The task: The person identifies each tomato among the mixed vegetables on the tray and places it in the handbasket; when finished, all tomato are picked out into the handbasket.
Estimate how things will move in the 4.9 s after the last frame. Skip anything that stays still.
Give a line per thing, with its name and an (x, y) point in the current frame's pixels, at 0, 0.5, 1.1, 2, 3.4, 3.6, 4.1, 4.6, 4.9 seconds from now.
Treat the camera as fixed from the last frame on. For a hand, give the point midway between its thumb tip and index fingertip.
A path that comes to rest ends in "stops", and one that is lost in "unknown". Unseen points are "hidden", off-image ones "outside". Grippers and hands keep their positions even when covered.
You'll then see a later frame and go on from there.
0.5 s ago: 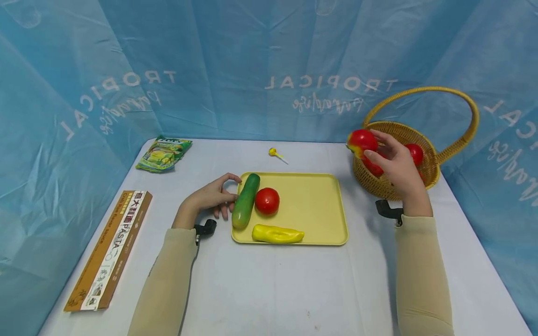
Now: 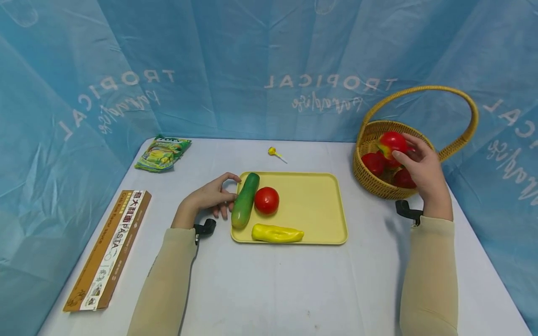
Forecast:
red tomato with a yellow patch: (393, 146) (402, 150) (398, 160) stops
right hand: (391, 142) (398, 145) (396, 140) (312, 153) (265, 193) (264, 194) (262, 197) stops

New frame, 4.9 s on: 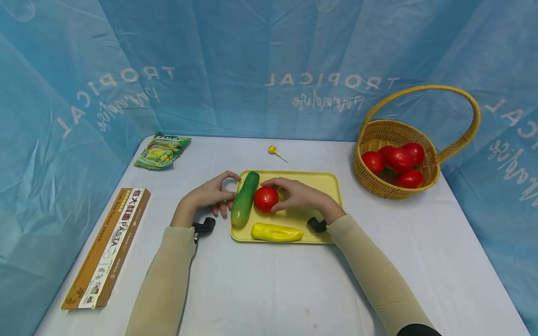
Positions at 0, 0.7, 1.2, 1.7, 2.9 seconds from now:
round red tomato: (266, 199) (268, 197) (289, 177) (336, 157) hidden
right hand: (261, 198) (263, 194) (285, 174) (333, 155) unknown

